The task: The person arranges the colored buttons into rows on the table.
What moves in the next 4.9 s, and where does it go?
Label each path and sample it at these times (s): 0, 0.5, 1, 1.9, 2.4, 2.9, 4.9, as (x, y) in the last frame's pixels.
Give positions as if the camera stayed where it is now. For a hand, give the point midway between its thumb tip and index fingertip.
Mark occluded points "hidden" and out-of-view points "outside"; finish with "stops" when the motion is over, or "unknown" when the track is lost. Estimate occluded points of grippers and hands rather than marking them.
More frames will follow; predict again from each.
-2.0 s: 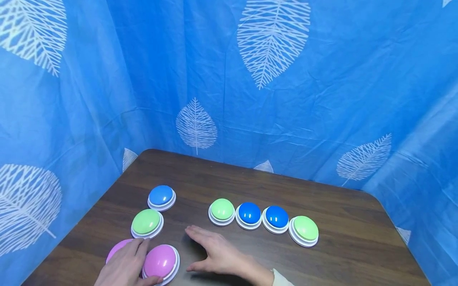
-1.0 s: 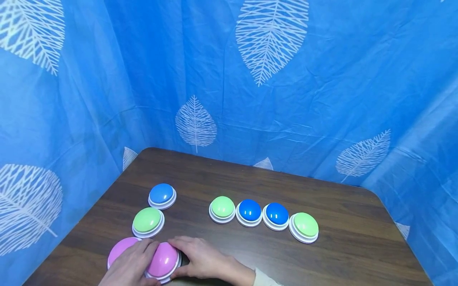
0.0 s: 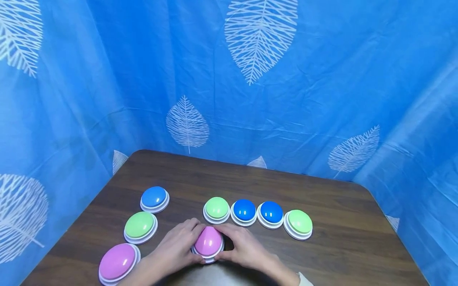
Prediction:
left hand: (207, 247) (213, 242) stops
right hand: (213, 243) (220, 243) (219, 242) (220, 241) (220, 241) (219, 241) (130, 266)

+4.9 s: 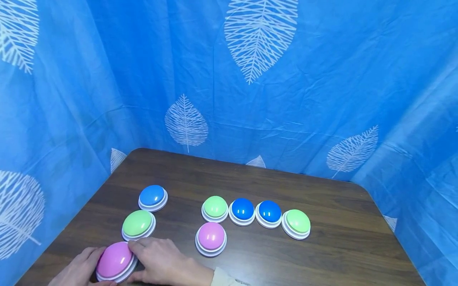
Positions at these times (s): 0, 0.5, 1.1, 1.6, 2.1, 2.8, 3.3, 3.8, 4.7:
pink button: (116, 261) (115, 262) (126, 253) (163, 232) (210, 221) (244, 229) (251, 236) (247, 241) (244, 242)
right hand: (128, 265) (126, 265) (134, 253) (170, 234) (216, 225) (252, 232) (260, 238) (255, 243) (250, 244)

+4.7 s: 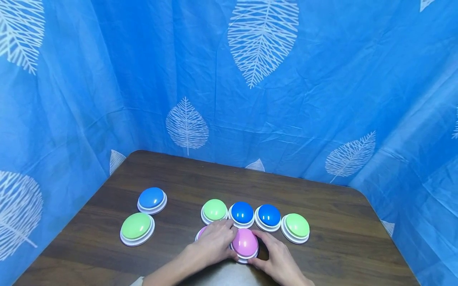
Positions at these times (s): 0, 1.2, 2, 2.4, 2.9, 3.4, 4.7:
green button: (137, 228) (137, 228) (137, 228) (137, 228) (135, 228) (135, 228) (162, 220)
left hand: (238, 249) (218, 235) (138, 235) (131, 238) (129, 237) (131, 234) (159, 223)
right hand: (250, 247) (232, 233) (164, 227) (150, 229) (141, 229) (139, 231) (167, 219)

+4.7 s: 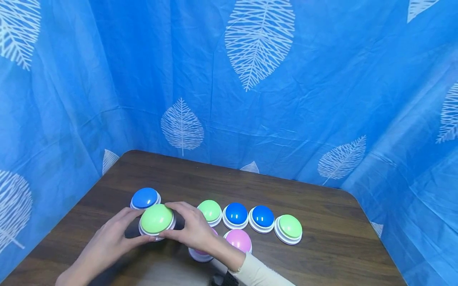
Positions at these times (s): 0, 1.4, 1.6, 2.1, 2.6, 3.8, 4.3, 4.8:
green button: (157, 221) (243, 235) (252, 238) (267, 244) (273, 248) (268, 251) stops
left hand: (153, 225) (237, 238) (246, 242) (262, 247) (265, 253) (260, 254) stops
right hand: (162, 220) (250, 237) (259, 240) (275, 246) (281, 250) (274, 254) (274, 254) (274, 249)

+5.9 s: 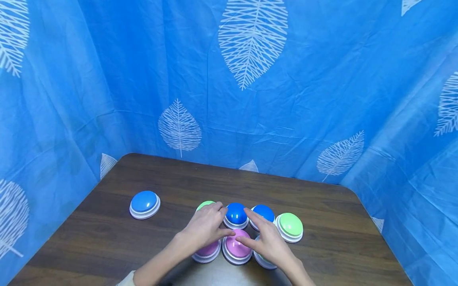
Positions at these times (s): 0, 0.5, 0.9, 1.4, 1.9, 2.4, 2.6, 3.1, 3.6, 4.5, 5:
light blue button: (145, 203) (145, 203) (145, 203) (146, 204) (145, 204) (144, 203) (143, 203) (143, 203) (144, 200) (172, 193) (207, 202)
left hand: (231, 225) (191, 215) (158, 211) (143, 212) (140, 212) (143, 210) (143, 210) (142, 209) (141, 204) (168, 196) (203, 206)
right hand: (241, 225) (201, 217) (175, 213) (156, 211) (153, 209) (151, 207) (149, 205) (148, 205) (148, 199) (178, 192) (213, 202)

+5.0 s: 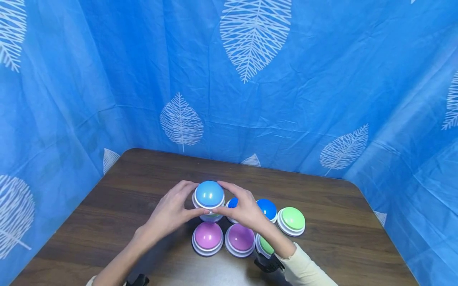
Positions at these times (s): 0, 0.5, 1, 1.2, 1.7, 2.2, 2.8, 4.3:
light blue button: (209, 196) (235, 203) (260, 220) (269, 225) (290, 240) (303, 249) stops
left hand: (205, 201) (233, 207) (256, 223) (265, 228) (286, 243) (298, 252) stops
right hand: (215, 197) (243, 204) (268, 222) (277, 228) (297, 243) (312, 252) (312, 257) (309, 257)

